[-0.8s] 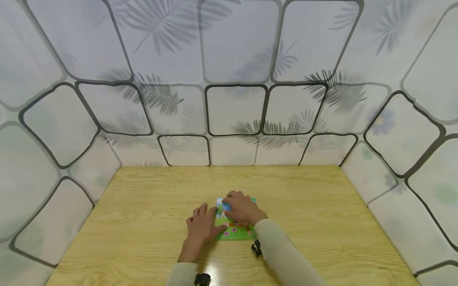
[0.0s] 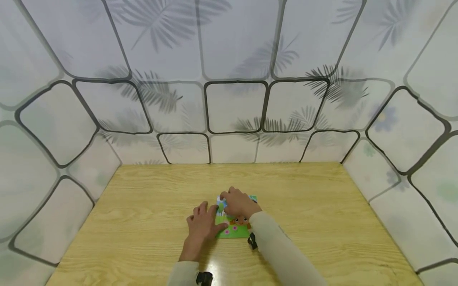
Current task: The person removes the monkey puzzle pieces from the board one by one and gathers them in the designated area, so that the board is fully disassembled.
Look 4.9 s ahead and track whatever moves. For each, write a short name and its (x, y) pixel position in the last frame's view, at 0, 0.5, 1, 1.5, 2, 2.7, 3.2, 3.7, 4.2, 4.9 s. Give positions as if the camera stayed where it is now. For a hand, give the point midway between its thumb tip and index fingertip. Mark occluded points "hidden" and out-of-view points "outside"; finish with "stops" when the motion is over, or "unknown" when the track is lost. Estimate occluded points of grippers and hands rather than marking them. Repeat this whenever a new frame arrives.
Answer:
puzzle piece with cloud and leaves: (222, 202) (222, 202) (222, 201) (221, 201) (222, 200) (229, 200) (248, 198) (263, 197) stops
right hand: (223, 204) (224, 205) (222, 203) (222, 204) (222, 203) (225, 199) (243, 194) (259, 194) (262, 196) (243, 199)

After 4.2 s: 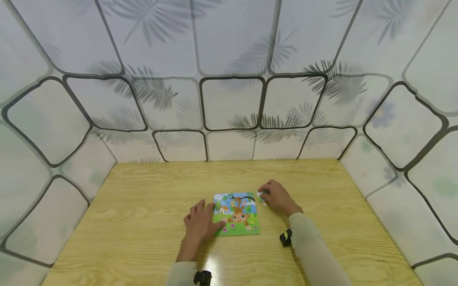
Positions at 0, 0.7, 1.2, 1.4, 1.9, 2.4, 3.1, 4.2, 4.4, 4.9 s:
puzzle piece with monkey tail on branch: (234, 198) (234, 198) (234, 198) (234, 198) (231, 198) (232, 197) (235, 197) (252, 192) (258, 191) (273, 193)
right hand: (260, 194) (241, 196) (230, 201) (229, 201) (227, 201) (228, 199) (229, 198) (248, 189) (253, 190) (271, 190)

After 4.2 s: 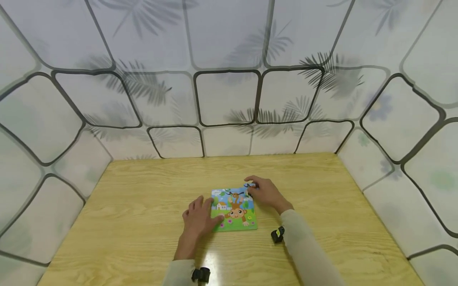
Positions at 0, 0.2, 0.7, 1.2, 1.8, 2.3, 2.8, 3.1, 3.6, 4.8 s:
puzzle piece with monkey tail on branch: (249, 188) (255, 187) (270, 188) (273, 190) stops
puzzle piece with branch end and leaves: (246, 196) (246, 196) (246, 196) (246, 196) (246, 196) (246, 196) (246, 196) (242, 195) (243, 192) (280, 188)
left hand: (218, 207) (220, 208) (226, 213) stops
right hand: (245, 185) (250, 186) (268, 185) (273, 187) (256, 192) (240, 200) (237, 201) (237, 201) (240, 190) (280, 184)

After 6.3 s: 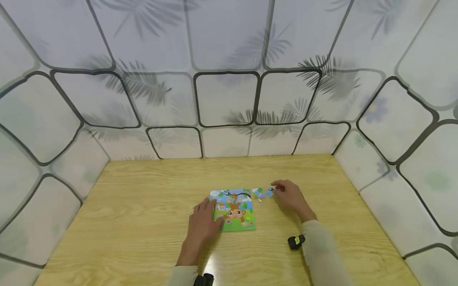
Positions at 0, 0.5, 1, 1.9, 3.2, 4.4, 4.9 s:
puzzle piece with small house: (220, 207) (220, 207) (220, 207) (220, 206) (253, 201) (260, 204) hidden
right hand: (272, 188) (246, 196) (229, 204) (221, 207) (253, 196) (263, 202) (249, 201)

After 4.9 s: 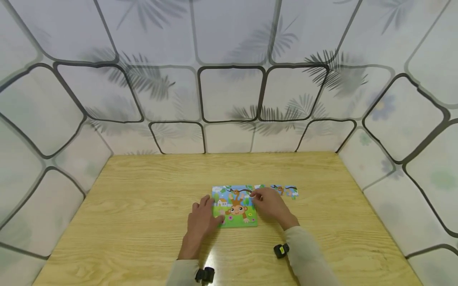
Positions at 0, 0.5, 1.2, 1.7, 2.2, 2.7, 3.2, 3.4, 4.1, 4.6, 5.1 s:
puzzle piece with monkey head: (235, 205) (235, 205) (234, 204) (235, 203) (235, 201) (246, 196) (261, 197) (270, 199) (280, 203) stops
right hand: (251, 198) (239, 200) (232, 203) (232, 202) (231, 200) (240, 188) (258, 185) (266, 187) (279, 193) (279, 194) (254, 199)

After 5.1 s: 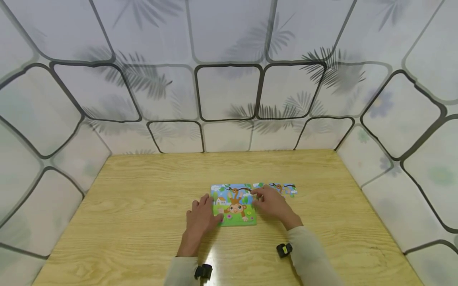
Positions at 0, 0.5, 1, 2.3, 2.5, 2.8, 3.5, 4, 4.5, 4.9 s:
puzzle piece with monkey ear and bush: (247, 203) (247, 203) (247, 201) (260, 197) (270, 197) (286, 197) (295, 201) stops
right hand: (252, 198) (245, 201) (244, 203) (258, 195) (268, 196) (282, 195) (297, 198) (284, 196) (253, 198) (232, 207)

